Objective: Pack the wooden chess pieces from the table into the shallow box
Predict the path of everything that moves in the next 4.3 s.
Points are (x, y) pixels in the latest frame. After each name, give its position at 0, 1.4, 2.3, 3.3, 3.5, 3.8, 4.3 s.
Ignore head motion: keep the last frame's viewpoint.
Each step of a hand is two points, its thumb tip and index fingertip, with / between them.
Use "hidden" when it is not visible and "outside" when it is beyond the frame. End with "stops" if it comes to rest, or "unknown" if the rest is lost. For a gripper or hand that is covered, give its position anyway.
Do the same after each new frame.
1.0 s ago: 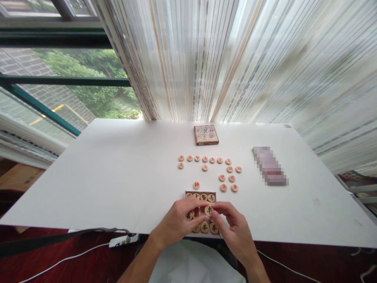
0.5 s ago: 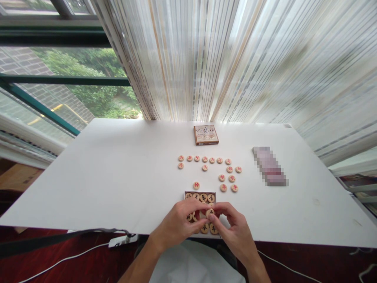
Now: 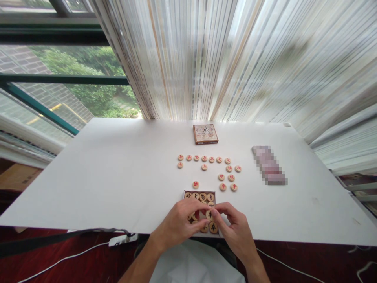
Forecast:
left hand: (209, 221)/(213, 210) (208, 212)/(207, 209) (206, 214)/(209, 203) (207, 221)/(211, 208) (207, 218)/(210, 207) (207, 217)/(210, 205) (210, 213)/(209, 211)
right hand: (213, 212)/(211, 213) (210, 220)/(207, 212) (212, 215)/(211, 206) (215, 212)/(211, 210) (215, 215)/(210, 208) (213, 217)/(210, 206) (211, 220)/(208, 211)

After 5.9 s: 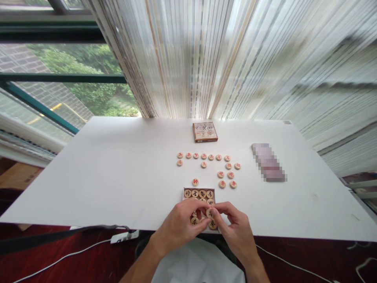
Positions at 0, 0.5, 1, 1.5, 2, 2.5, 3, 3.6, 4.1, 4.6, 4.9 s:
round wooden chess piece with black character: (210, 212) (208, 209) (202, 207) (209, 211) (204, 211) stops
left hand: (207, 220)/(211, 210) (207, 216)/(209, 206) (199, 214)/(202, 203) (207, 215)/(209, 207) (206, 217)/(209, 208) (206, 215)/(207, 215) (198, 207)/(201, 201) (187, 231)/(190, 191) (184, 232)/(188, 195) (189, 236)/(188, 194) (192, 227)/(194, 194)
right hand: (213, 210)/(210, 210) (215, 209)/(211, 206) (220, 207)/(216, 204) (212, 212)/(210, 210) (220, 207)/(218, 208) (221, 207)/(219, 208) (222, 208)/(218, 206) (216, 206)/(216, 199) (213, 204)/(213, 198) (211, 206)/(207, 196) (206, 207)/(202, 194)

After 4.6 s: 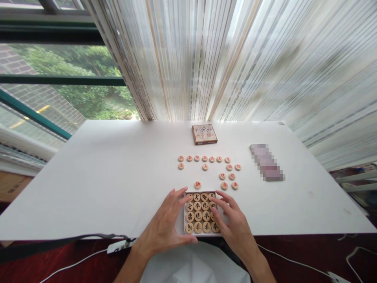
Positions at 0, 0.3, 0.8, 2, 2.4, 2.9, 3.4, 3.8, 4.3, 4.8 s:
round wooden chess piece with red character: (197, 185) (197, 185) (197, 185) (198, 181) (198, 178) (213, 193) (223, 196) stops
left hand: (195, 241)/(192, 198) (198, 231)/(197, 198) (193, 241)/(190, 199) (201, 184)/(201, 182) (200, 181)/(202, 175) (214, 202)/(218, 194) (193, 243)/(193, 195) (192, 232)/(194, 193) (196, 229)/(190, 190) (196, 225)/(189, 191)
right hand: (216, 209)/(211, 199) (211, 210)/(206, 197) (214, 236)/(212, 207) (228, 201)/(224, 199) (228, 201)/(224, 199) (216, 198)/(214, 193) (223, 202)/(222, 195) stops

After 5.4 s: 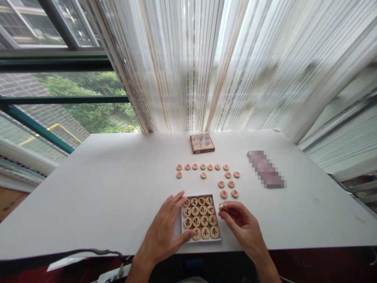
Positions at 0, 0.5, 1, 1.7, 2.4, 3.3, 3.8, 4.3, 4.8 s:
round wooden chess piece with red character: (222, 208) (220, 212) (220, 209) (187, 204) stops
left hand: (192, 231)/(186, 199) (182, 215)/(183, 197) (181, 213)/(184, 196) stops
right hand: (223, 213)/(223, 207) (224, 213)/(218, 213) (224, 212)/(219, 206) (189, 204)/(188, 207) (190, 206)/(186, 207) (190, 206)/(185, 204) (190, 206)/(185, 204) (191, 206)/(187, 205) (218, 181)/(217, 180)

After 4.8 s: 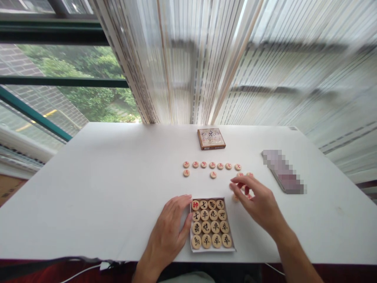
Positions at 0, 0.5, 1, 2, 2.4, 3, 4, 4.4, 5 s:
round wooden chess piece with red character: (237, 167) (237, 167) (238, 168) (225, 171) (222, 171) (218, 176) (213, 181) stops
left hand: (190, 216)/(194, 201) (189, 215)/(193, 201) (188, 215)/(193, 201) (186, 212)/(189, 199) (219, 150)/(218, 151) (220, 179)/(216, 175) (213, 184)/(213, 178) (212, 184)/(213, 177) (212, 186)/(212, 177)
right hand: (233, 185)/(231, 183) (237, 163)/(236, 162) (238, 166)/(237, 165) (226, 178)/(220, 173) (222, 179)/(219, 172) (220, 179)/(219, 174) (216, 186)/(214, 178) stops

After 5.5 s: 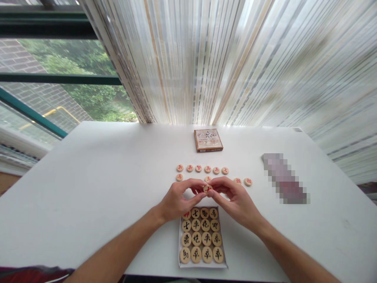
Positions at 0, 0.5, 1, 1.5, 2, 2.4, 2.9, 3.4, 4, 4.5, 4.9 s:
round wooden chess piece with red character: (207, 189) (234, 167) (209, 183) (200, 186) (201, 190) (204, 197) (199, 206) (195, 212) stops
left hand: (205, 196)/(207, 185) (235, 168)/(235, 165) (206, 188)/(210, 179) (198, 190)/(200, 181) (198, 193)/(200, 186) (194, 204)/(197, 199) (187, 225)/(193, 207) (187, 223)/(191, 209) (187, 221)/(191, 211) stops
right hand: (210, 192)/(208, 186) (234, 171)/(236, 165) (213, 190)/(211, 181) (202, 191)/(200, 187) (206, 193)/(200, 188) (205, 197)/(202, 197) (202, 207)/(196, 209) (202, 214)/(198, 214) (199, 214)/(196, 215) (198, 221)/(195, 216) (198, 217)/(197, 216)

